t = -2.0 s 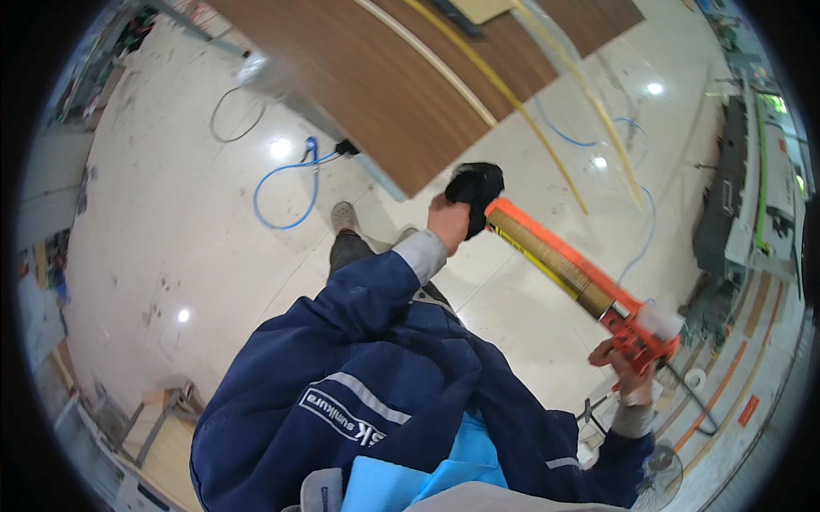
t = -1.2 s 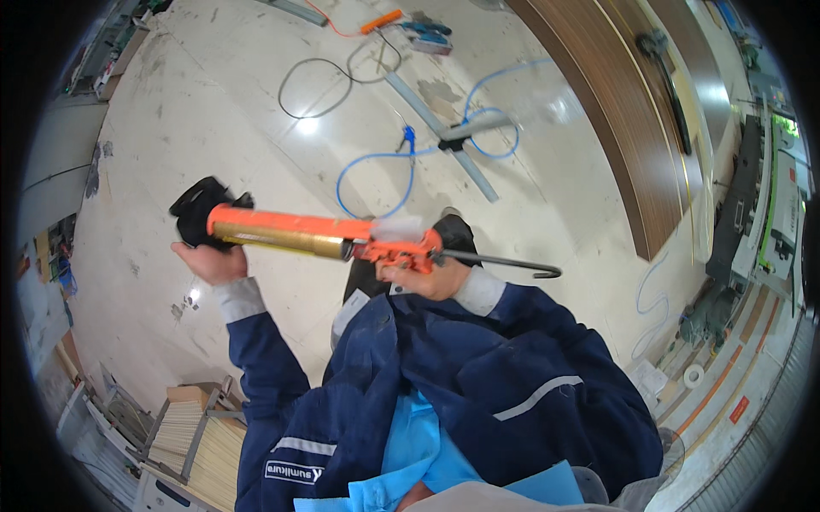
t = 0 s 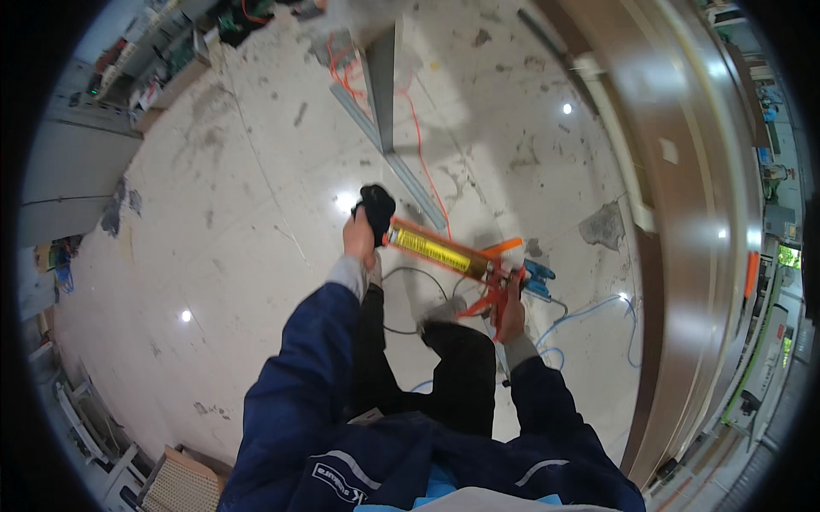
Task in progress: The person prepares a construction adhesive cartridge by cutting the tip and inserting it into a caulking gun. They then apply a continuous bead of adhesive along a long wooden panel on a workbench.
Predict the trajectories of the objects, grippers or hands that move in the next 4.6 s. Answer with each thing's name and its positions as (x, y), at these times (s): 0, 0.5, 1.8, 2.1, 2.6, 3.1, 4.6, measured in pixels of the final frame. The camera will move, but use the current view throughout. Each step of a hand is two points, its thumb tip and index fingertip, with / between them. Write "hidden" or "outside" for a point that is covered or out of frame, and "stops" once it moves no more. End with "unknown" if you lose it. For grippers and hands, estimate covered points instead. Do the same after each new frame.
orange caulking gun with adhesive cartridge: (451, 256) (471, 207) (478, 213) stops
black cloth: (377, 209) (426, 185) (443, 186) stops
black cloth: (520, 373) (520, 373) (520, 373) (520, 373) (520, 373) (510, 374) (608, 398)
left hand: (360, 208)/(372, 207) (421, 175)/(424, 177) (337, 353)/(317, 347) (370, 402)/(351, 383) (413, 435)/(396, 412) (421, 446)/(413, 429) (606, 448)/(614, 442)
right hand: (516, 281)/(495, 297) (508, 220)/(505, 239) (470, 391)/(469, 388) (479, 431)/(478, 431) (492, 425)/(502, 427) (501, 390)/(505, 389) (598, 492)/(600, 492)

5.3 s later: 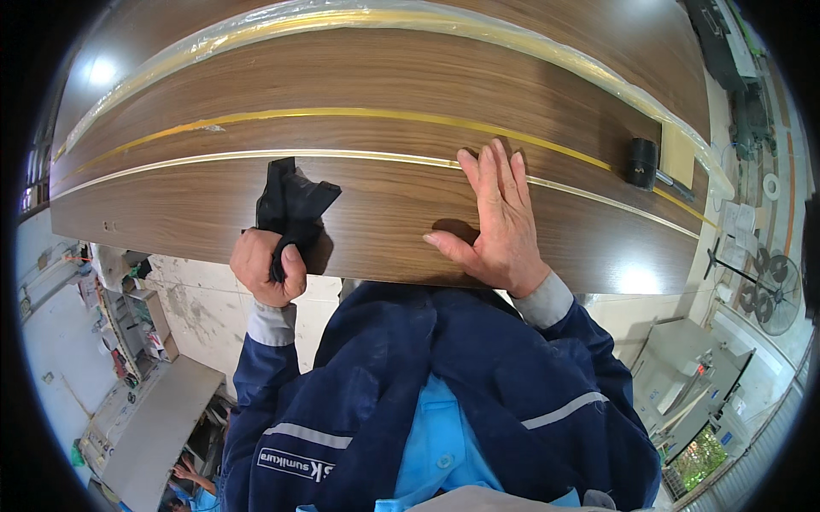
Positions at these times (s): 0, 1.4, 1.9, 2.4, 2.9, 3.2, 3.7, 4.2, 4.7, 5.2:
black cloth: (292, 211) (372, 238) outside outside stops
long thin gold trim strip: hidden hidden hidden hidden hidden hidden hidden hidden (90, 117) (70, 137)
left hand: (290, 242)/(283, 245) (391, 231)/(358, 220) outside (109, 135)/(120, 131) (115, 349)/(124, 347) (110, 340)/(117, 337) (68, 280)/(71, 279) (53, 174)/(56, 169) (60, 151)/(60, 146) (51, 155)/(54, 155)
right hand: (435, 235)/(482, 149) (414, 282)/(377, 187) (628, 84)/(662, 50) (289, 114)/(299, 115) (132, 254)/(140, 251) (115, 236)/(119, 224) (120, 194)/(128, 177) (130, 202)/(135, 196) (68, 241)/(69, 240) (53, 164)/(60, 165)

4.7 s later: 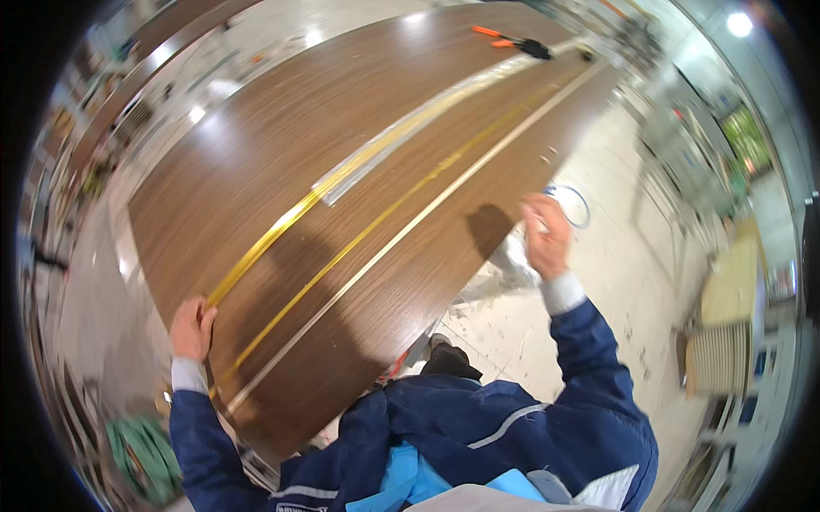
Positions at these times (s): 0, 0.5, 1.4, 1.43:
long thin gold trim strip: (352, 166) (332, 185) (233, 174) (232, 170)
left hand: (213, 309)/(204, 307) (186, 327)/(190, 330) (128, 292)/(119, 288) (123, 295)/(112, 290)
right hand: (526, 212)/(526, 207) (265, 269)/(274, 283) (309, 149)/(299, 156) (303, 146)/(293, 153)

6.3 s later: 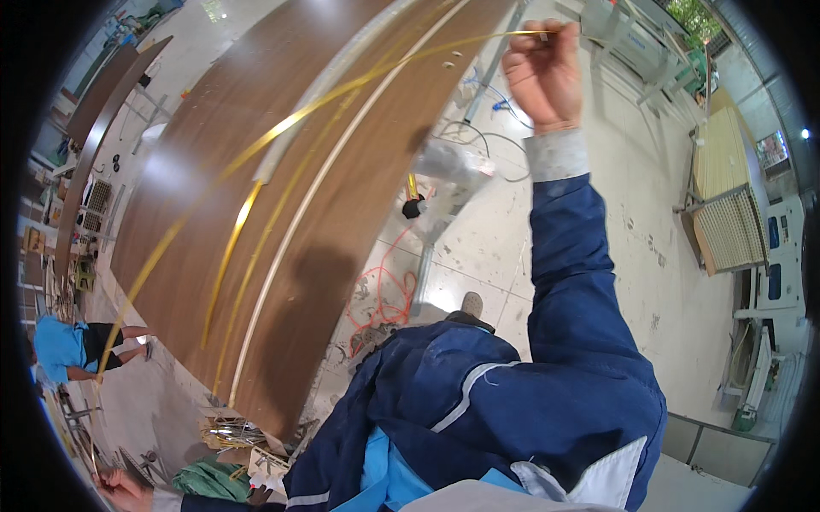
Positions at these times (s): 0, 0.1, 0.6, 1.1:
long thin gold trim strip: (288, 123) (368, 101) (540, 101) (522, 58)
right hand: (578, 33)/(555, 28) (633, 60)/(617, 55) (645, 86)/(640, 87) (579, 29)/(575, 32)

